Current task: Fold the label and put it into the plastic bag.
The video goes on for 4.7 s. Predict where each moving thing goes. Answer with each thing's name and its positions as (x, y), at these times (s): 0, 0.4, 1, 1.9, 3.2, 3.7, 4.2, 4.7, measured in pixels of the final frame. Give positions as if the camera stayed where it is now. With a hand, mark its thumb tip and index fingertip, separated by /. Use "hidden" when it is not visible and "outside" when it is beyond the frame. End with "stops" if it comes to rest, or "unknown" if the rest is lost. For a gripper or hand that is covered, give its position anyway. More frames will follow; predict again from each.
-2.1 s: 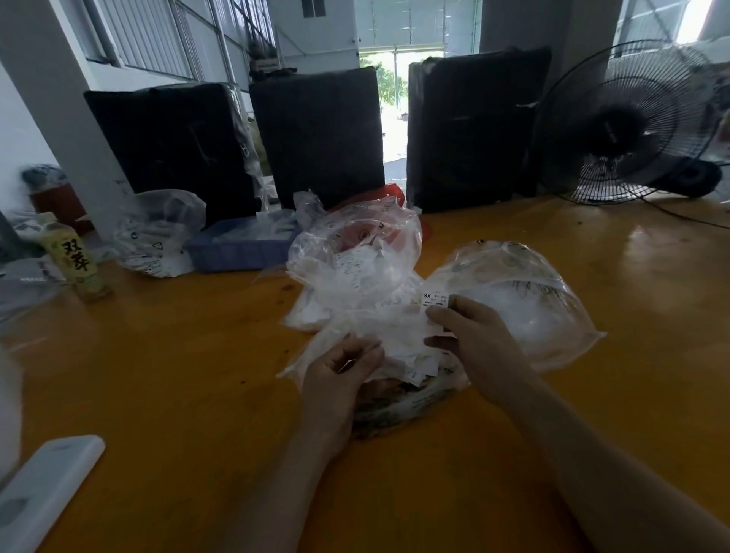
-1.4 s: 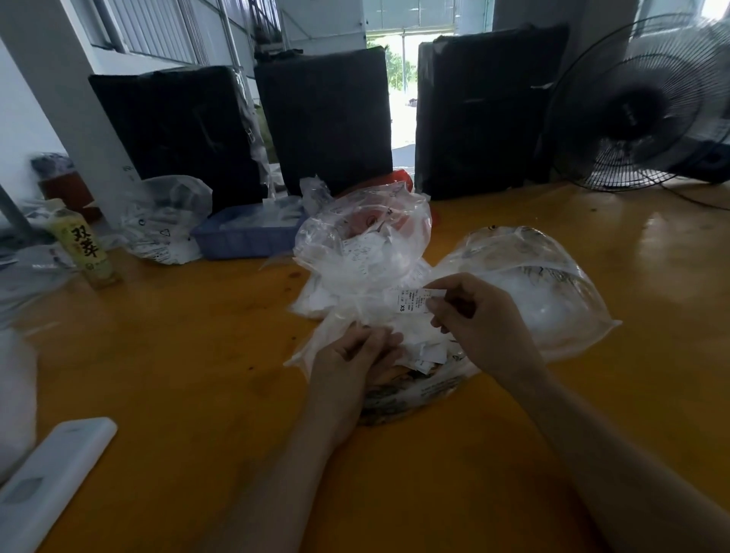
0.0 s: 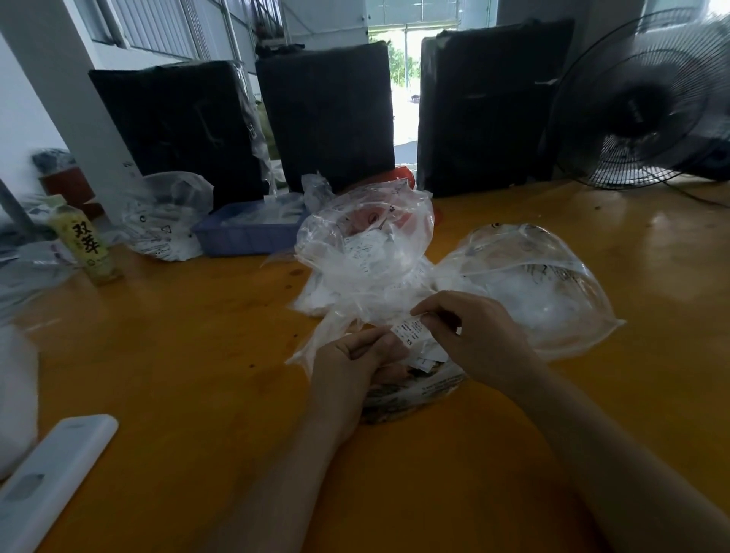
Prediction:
white printed label: (409, 332) (404, 348) (383, 303) (357, 247) stops
small clear plastic pouch: (399, 341) (401, 349) (388, 233) (359, 249) stops
left hand: (391, 339)/(388, 327) (391, 335)/(388, 324) (357, 316)/(382, 322) (354, 319)/(382, 329) (387, 328)/(389, 329) (377, 320)/(383, 324) (369, 324)/(371, 319) (370, 327)/(378, 319)
right hand: (426, 313)/(412, 308) (410, 324)/(411, 318) (397, 233)/(394, 234) (510, 306)/(507, 309) (398, 285)/(384, 307) (395, 303)/(404, 327) (424, 303)/(425, 313) (427, 286)/(433, 287)

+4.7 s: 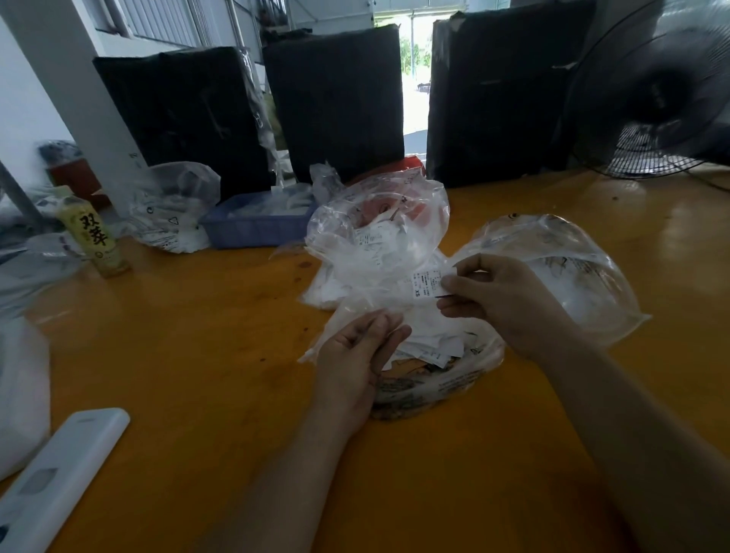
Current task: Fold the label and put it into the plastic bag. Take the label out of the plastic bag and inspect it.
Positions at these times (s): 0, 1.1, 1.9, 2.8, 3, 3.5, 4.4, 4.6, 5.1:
white printed label: (431, 284) (411, 302) (412, 304) (412, 296) (412, 305) (408, 319) (399, 339) (392, 308) (374, 236)
small clear plastic pouch: (395, 316) (394, 317) (396, 318) (395, 312) (397, 317) (400, 327) (398, 340) (416, 269) (375, 239)
right hand: (444, 279)/(449, 280) (426, 299)/(434, 295) (429, 297)/(433, 295) (427, 293)/(426, 289) (426, 297)/(425, 296) (417, 300)/(418, 292) (410, 310)/(412, 315) (423, 250)/(420, 256) (435, 265)/(436, 283)

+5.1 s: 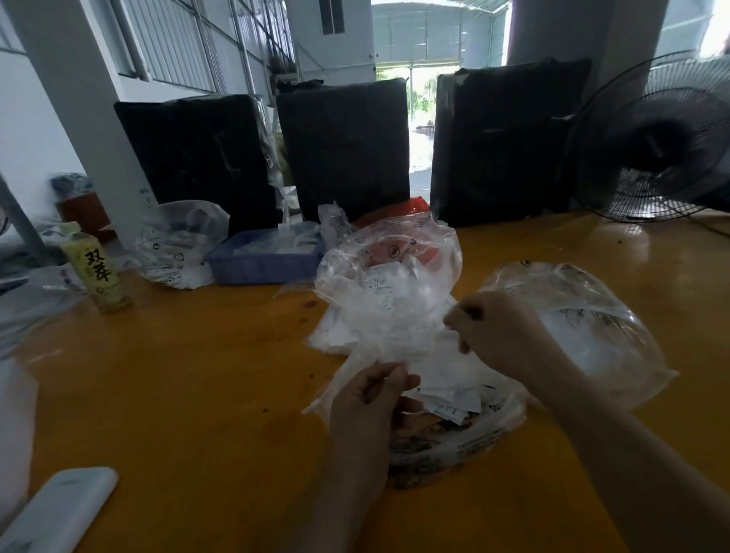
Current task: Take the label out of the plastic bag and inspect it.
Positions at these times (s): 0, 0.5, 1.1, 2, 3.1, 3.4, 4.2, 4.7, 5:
white printed label: hidden hidden hidden hidden hidden hidden (439, 330) (429, 345) (426, 352)
small clear plastic pouch: hidden hidden hidden (407, 374) (388, 371) (383, 369) (400, 363) (413, 369) (413, 370)
left hand: (399, 372)/(402, 367) (369, 360)/(400, 368) (359, 357)/(401, 369) (399, 364)/(408, 374) (385, 367)/(381, 359) (372, 360)/(381, 352) (386, 367)/(395, 361) (409, 377)/(409, 362) (412, 377)/(408, 362)
right hand: (450, 313)/(451, 333) (544, 354)/(538, 361) (544, 323)/(557, 358) (419, 361)/(423, 376) (395, 426)/(382, 392) (403, 389)/(420, 402) (447, 329)/(442, 339) (440, 341)/(440, 339) (440, 346)/(436, 343)

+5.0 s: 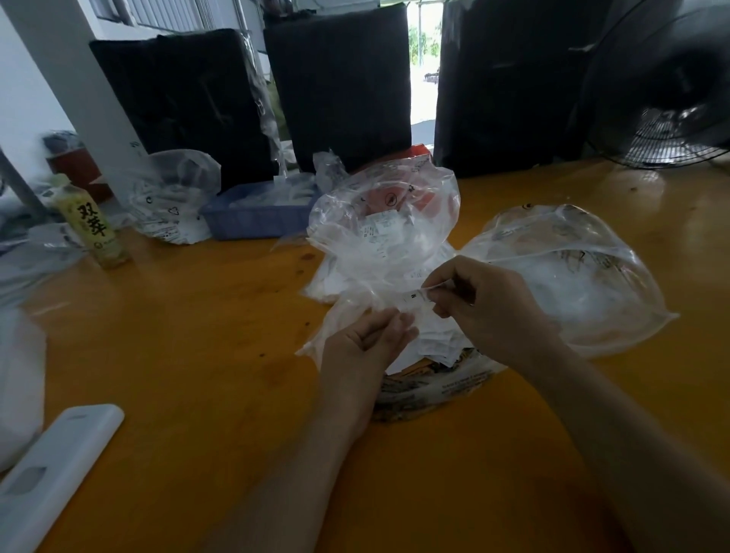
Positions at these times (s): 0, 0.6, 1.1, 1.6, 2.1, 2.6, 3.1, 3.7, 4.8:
white printed label: (417, 295) (417, 293) (414, 307) (420, 297) (423, 298) (418, 313) (406, 347) (380, 232) (380, 232)
small clear plastic pouch: (404, 312) (403, 310) (404, 319) (409, 312) (412, 314) (410, 324) (404, 348) (381, 235) (381, 235)
left hand: (402, 318)/(400, 306) (399, 315)/(403, 307) (393, 315)/(404, 311) (411, 323)/(413, 311) (414, 327)/(416, 315) (409, 317)/(407, 307) (406, 315)/(410, 308) (368, 296)/(397, 305) (367, 302)/(407, 314)
right hand: (432, 289)/(427, 285) (434, 285)/(429, 281) (438, 288)/(423, 285) (444, 278)/(429, 275) (446, 281)/(430, 277) (423, 298)/(425, 283) (413, 313)/(413, 312) (399, 235)/(402, 240) (558, 304)/(546, 310)

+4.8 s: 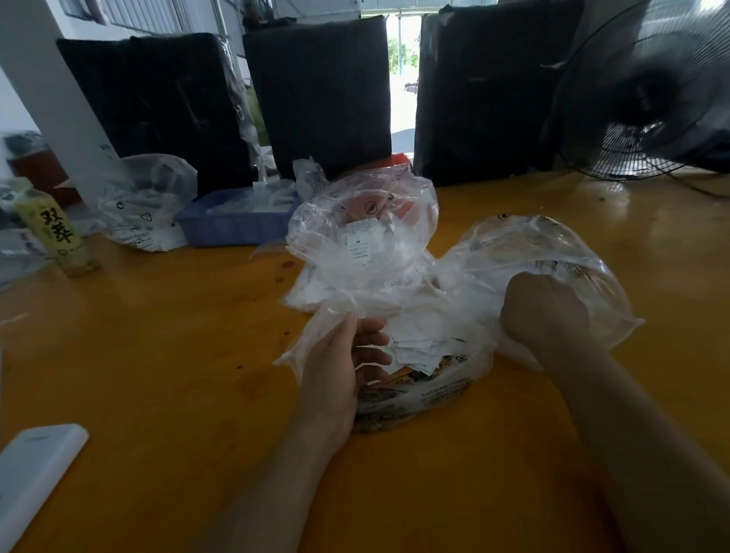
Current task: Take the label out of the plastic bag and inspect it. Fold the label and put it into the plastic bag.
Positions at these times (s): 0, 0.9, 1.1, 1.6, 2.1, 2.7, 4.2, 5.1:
white printed label: hidden hidden hidden hidden hidden hidden (423, 286) (408, 305)
small clear plastic pouch: hidden (382, 311) (383, 311) (380, 321) (372, 324) (380, 333) (385, 321) (387, 325)
left hand: (347, 311)/(387, 323) (384, 321)/(381, 306) (383, 329)/(381, 322) (374, 315)/(387, 318) (369, 322)/(370, 325) (379, 331)/(378, 323) (377, 326)/(379, 315) (391, 336)/(398, 328)
right hand: (533, 311)/(522, 317) (400, 303)/(392, 295) (401, 299)/(396, 290) (390, 310)/(392, 315) (410, 326)/(403, 311) (407, 340)/(402, 318) (415, 287)/(407, 258) (407, 305)/(401, 279)

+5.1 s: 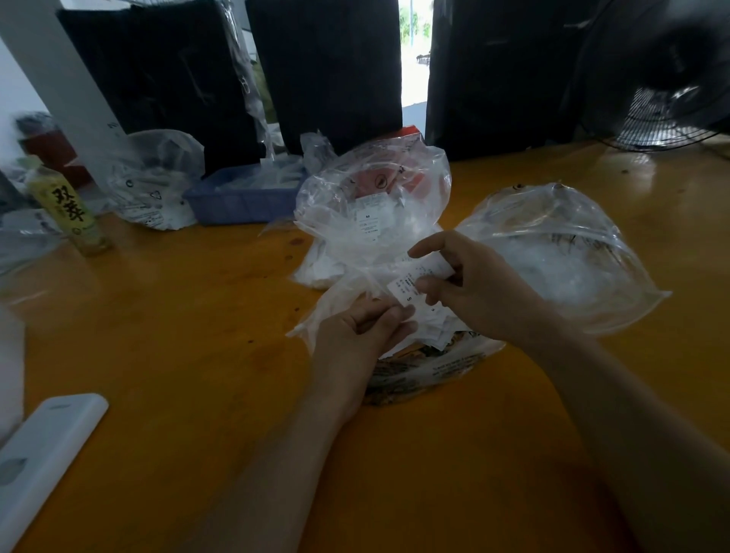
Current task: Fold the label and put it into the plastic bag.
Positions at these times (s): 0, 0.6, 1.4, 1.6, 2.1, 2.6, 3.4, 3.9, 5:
white printed label: (419, 278) (412, 296) (376, 230) (368, 215) stops
small clear plastic pouch: (397, 299) (404, 309) (413, 245) (369, 217) stops
small clear plastic pouch: hidden hidden hidden hidden hidden hidden (450, 257) (396, 294) (374, 309)
left hand: (401, 310)/(409, 302) (397, 305)/(396, 296) (364, 281)/(389, 288) (358, 282)/(388, 292) (357, 288)/(390, 298) (359, 289)/(393, 303) (369, 283)/(393, 290) (394, 299)/(399, 296) (361, 288)/(369, 291)
right hand: (417, 279)/(412, 252) (416, 282)/(414, 263) (419, 227)/(420, 233) (393, 187)/(401, 194) (522, 270)/(530, 288) (539, 288)/(532, 291) (453, 238)/(473, 256) (401, 284)/(405, 281) (419, 300)/(426, 295)

